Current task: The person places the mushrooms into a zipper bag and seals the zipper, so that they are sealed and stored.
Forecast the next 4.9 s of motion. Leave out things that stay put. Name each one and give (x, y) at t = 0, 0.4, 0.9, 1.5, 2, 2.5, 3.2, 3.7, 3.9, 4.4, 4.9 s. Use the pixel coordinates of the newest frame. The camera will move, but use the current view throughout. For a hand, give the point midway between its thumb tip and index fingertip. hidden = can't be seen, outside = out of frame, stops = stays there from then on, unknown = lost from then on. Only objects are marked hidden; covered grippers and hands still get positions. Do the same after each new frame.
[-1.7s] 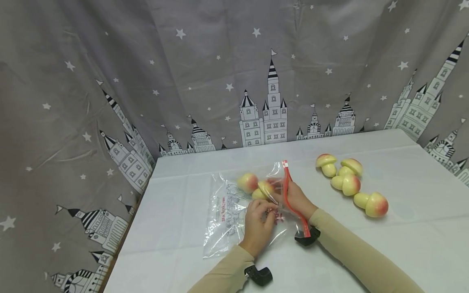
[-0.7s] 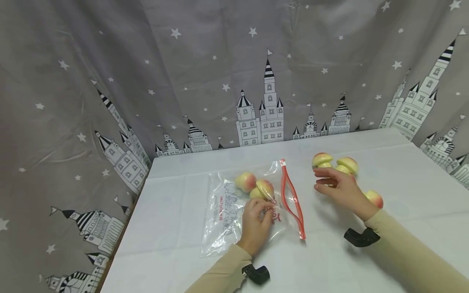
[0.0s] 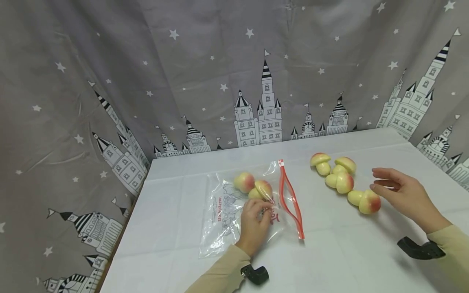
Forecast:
yellow toy mushroom with red cap: (366, 201) (366, 201) (363, 200) (363, 200) (363, 200) (366, 199) (367, 186) (345, 176) (334, 175) (310, 182) (294, 189)
right hand: (361, 178) (370, 188) (361, 194) (359, 195) (357, 196) (359, 196) (361, 182) (342, 173) (331, 173) (306, 177) (289, 184)

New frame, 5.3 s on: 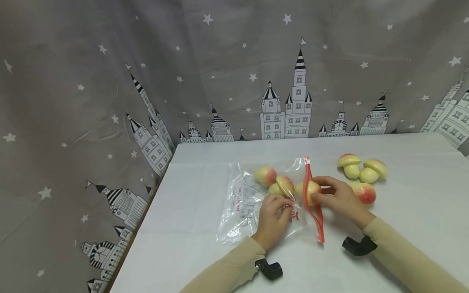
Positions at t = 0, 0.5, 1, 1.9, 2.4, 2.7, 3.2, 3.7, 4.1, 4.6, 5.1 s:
yellow toy mushroom with red cap: (309, 192) (298, 194) (295, 191) (290, 191) (288, 191) (287, 190) (285, 190) (285, 190) (289, 191) stops
right hand: (303, 186) (295, 189) (290, 187) (285, 187) (283, 187) (284, 189) (282, 188) (282, 188) (301, 186) (350, 177) (363, 184)

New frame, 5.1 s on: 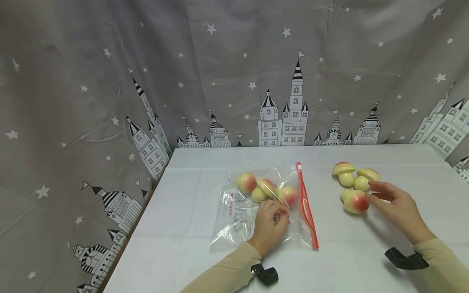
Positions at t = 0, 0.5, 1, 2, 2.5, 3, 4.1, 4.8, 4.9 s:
yellow toy mushroom with red cap: (355, 201) (354, 201) (354, 200) (335, 199) (316, 197) (304, 197) (293, 202) (289, 208) (287, 209)
left hand: (277, 213) (278, 212) (278, 210) (276, 204) (277, 204) (279, 204) (276, 202) stops
right hand: (357, 189) (348, 194) (347, 195) (329, 193) (310, 191) (299, 192) (288, 195) (279, 202) (278, 204)

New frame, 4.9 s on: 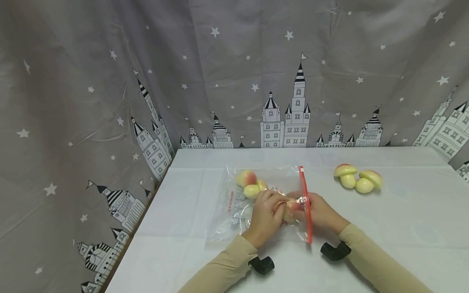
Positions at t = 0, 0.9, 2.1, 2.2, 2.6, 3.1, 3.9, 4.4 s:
yellow toy mushroom with red cap: (289, 210) (251, 213) stops
right hand: (280, 205) (267, 206) (301, 200) (307, 198) (329, 190) (359, 169) (366, 168) (361, 170)

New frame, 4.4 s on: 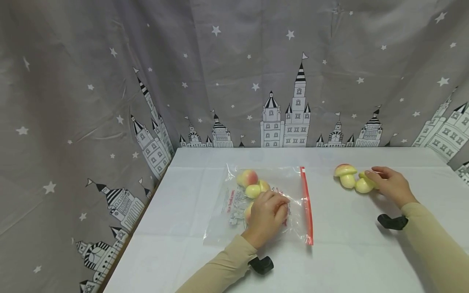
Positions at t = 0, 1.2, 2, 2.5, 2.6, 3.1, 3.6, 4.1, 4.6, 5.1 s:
yellow toy mushroom with red cap: (367, 182) (366, 186) (337, 192) (323, 194) (321, 195) (313, 196) (304, 197) (300, 198) (292, 198) (286, 194)
right hand: (361, 170) (358, 175) (327, 180) (313, 183) (311, 183) (302, 185) (294, 185) (292, 186) (292, 195) (283, 190)

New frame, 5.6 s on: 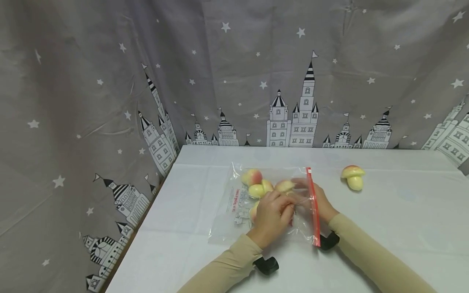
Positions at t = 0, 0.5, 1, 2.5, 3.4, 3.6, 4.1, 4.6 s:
right hand: (282, 187) (282, 188) (293, 190) (356, 171) (348, 171) stops

